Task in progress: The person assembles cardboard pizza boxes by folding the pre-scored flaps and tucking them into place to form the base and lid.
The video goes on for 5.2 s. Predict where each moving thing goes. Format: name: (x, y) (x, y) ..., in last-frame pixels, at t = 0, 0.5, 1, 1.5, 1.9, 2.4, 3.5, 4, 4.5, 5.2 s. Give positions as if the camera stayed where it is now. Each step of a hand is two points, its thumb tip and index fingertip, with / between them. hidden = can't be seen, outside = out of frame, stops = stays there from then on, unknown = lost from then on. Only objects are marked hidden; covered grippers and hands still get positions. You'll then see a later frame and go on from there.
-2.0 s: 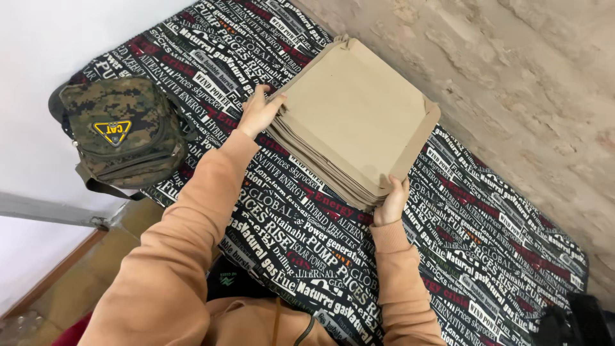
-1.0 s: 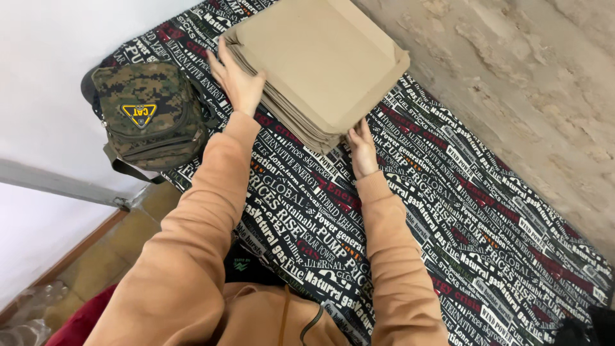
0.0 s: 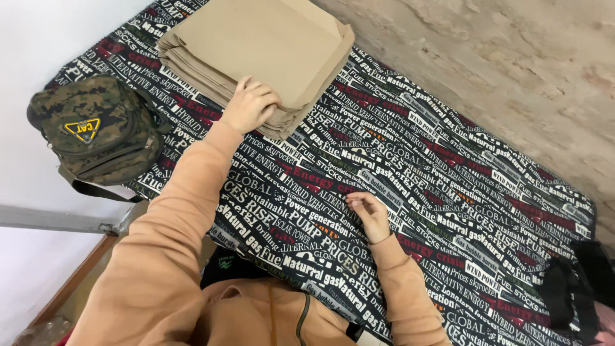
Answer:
brown cardboard pizza box tray: (259, 44) (466, 90) (438, 162) (438, 158) (431, 155) (424, 130) (401, 164) (408, 173) stops
left hand: (276, 104)/(278, 102) (362, 110)/(361, 111) (419, 159)/(425, 167) (445, 175)/(461, 151) (426, 151)/(437, 136) (408, 131)/(414, 126) (344, 187)/(344, 184) (346, 182)/(346, 181) (345, 185)/(345, 186) (344, 190)/(350, 183)
right hand: (352, 201)/(348, 194) (434, 187)/(449, 167) (478, 192)/(471, 186) (452, 187)/(458, 179) (441, 189)/(440, 185) (428, 152)/(426, 149) (361, 192)/(359, 187) (366, 188)/(361, 181) (356, 194)/(350, 187) (352, 191)/(349, 185)

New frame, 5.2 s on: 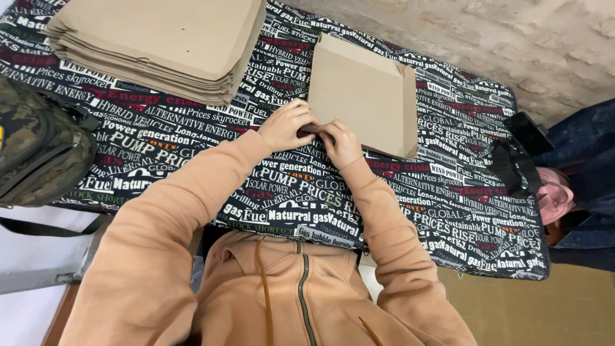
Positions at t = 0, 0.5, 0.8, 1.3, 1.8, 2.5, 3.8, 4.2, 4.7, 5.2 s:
brown cardboard pizza box tray: (363, 97) (347, 79) (335, 80) (355, 89) (362, 99) (345, 95) (356, 93) (355, 94) (355, 94) (359, 98)
left hand: (313, 133)/(315, 124) (289, 104)/(291, 95) (316, 151)/(316, 128) (313, 133)/(312, 123) (311, 128)/(313, 127) (310, 136)/(323, 126) (311, 130)/(312, 130) (309, 133)/(312, 125) (311, 134)/(316, 136) (313, 132)/(319, 125)
right hand: (320, 134)/(316, 129) (356, 144)/(357, 136) (338, 139)/(330, 126) (337, 131)/(334, 130) (330, 134)/(326, 132) (330, 140)/(332, 126) (336, 132)/(333, 130) (332, 135)/(329, 133) (330, 136)/(327, 134) (326, 138)/(323, 134)

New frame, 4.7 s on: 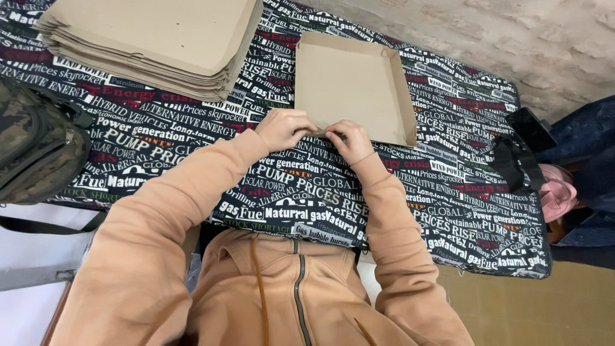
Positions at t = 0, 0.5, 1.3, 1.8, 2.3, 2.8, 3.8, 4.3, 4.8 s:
left hand: (308, 131)/(312, 132) (310, 129)/(316, 122) (305, 123)/(308, 119) (316, 144)/(324, 123) (318, 150)/(315, 138) (305, 137)/(310, 130) (307, 135)/(310, 131) (314, 133)/(316, 133) (312, 138)/(317, 130)
right hand: (327, 133)/(324, 131) (323, 135)/(320, 131) (332, 139)/(331, 128) (332, 133)/(332, 123) (334, 149)/(332, 143) (329, 142)/(327, 138) (334, 133)/(332, 131) (329, 141)/(328, 134) (327, 141)/(329, 133)

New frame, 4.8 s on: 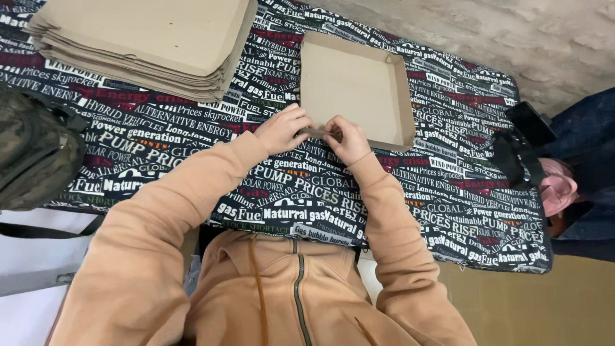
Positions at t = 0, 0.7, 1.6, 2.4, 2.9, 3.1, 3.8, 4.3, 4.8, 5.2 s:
brown cardboard pizza box tray: (357, 91) (352, 91) (339, 99) (368, 116) (381, 119) stops
brown cardboard pizza box tray with dark specks: (146, 17) (146, 17) (146, 17) (146, 17) (141, 8) outside (309, 70) (308, 69) (317, 68) (319, 68)
left hand: (310, 135)/(314, 127) (307, 132)/(305, 126) (312, 130)/(312, 116) (211, 73)/(205, 67) (210, 63)/(206, 70) (194, 25)/(195, 30) (306, 123)/(305, 123) (307, 132)/(302, 133) (318, 132)/(320, 127) (316, 131)/(316, 125)
right hand: (325, 138)/(326, 130) (329, 139)/(331, 133) (323, 142)/(323, 135) (341, 139)/(342, 136) (334, 124)/(337, 116) (333, 124)/(338, 112) (334, 127)/(341, 114) (335, 124)/(334, 125) (331, 125)/(329, 127) (328, 126)/(326, 128)

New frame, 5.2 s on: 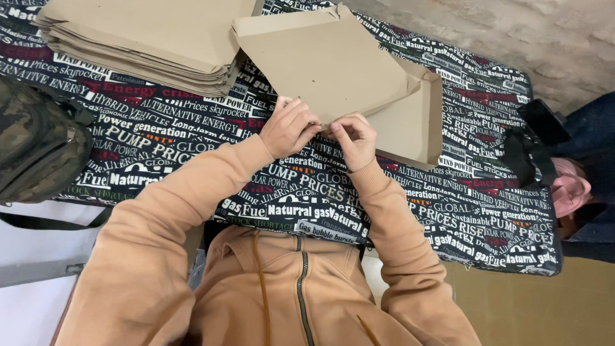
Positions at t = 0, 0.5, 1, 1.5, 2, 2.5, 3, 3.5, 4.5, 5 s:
brown cardboard pizza box tray with dark specks: (325, 63) (322, 62) (326, 63) (326, 63) (327, 56) (330, 64) (315, 49) (329, 59) (350, 60) (351, 63)
left hand: (321, 128)/(321, 122) (323, 126)/(317, 125) (324, 126)/(315, 128) (324, 138)/(320, 122) (313, 109)/(313, 115) (315, 121)/(316, 109) (301, 93)/(291, 86) (299, 91)/(299, 86) (313, 104)/(320, 97) (316, 111)/(325, 101)
right hand: (334, 122)/(332, 124) (335, 120)/(333, 123) (334, 122)/(332, 124) (326, 125)/(326, 127) (363, 117)/(357, 104) (332, 123)/(324, 112) (380, 121)/(368, 98) (374, 102)/(368, 100) (353, 110)/(349, 108) (348, 111)/(344, 110)

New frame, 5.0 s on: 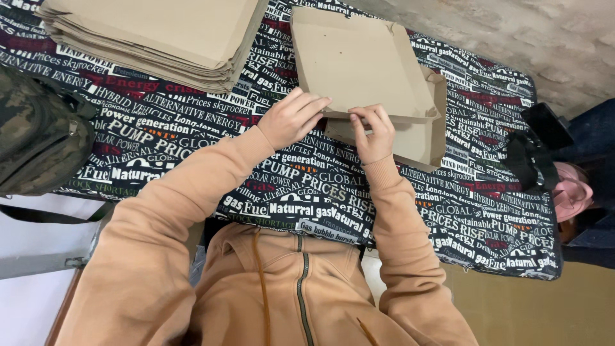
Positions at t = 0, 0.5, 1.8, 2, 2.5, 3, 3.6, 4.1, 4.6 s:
brown cardboard pizza box tray with dark specks: (360, 64) (349, 56) (337, 64) (338, 59) (349, 59) (349, 66) (349, 51) (338, 54) (345, 65)
left hand: (322, 112)/(331, 101) (302, 86)/(304, 83) (324, 117)/(321, 106) (323, 115)/(322, 115) (320, 117)/(325, 103) (323, 121)/(338, 100) (315, 102)/(313, 100) (301, 97)/(307, 83) (317, 129)/(307, 104)
right hand: (353, 112)/(350, 111) (367, 114)/(372, 111) (353, 114)/(350, 108) (348, 116)/(347, 113) (346, 119)/(342, 117) (340, 122)/(338, 118) (371, 112)/(374, 102) (358, 116)/(361, 113) (379, 119)/(371, 106)

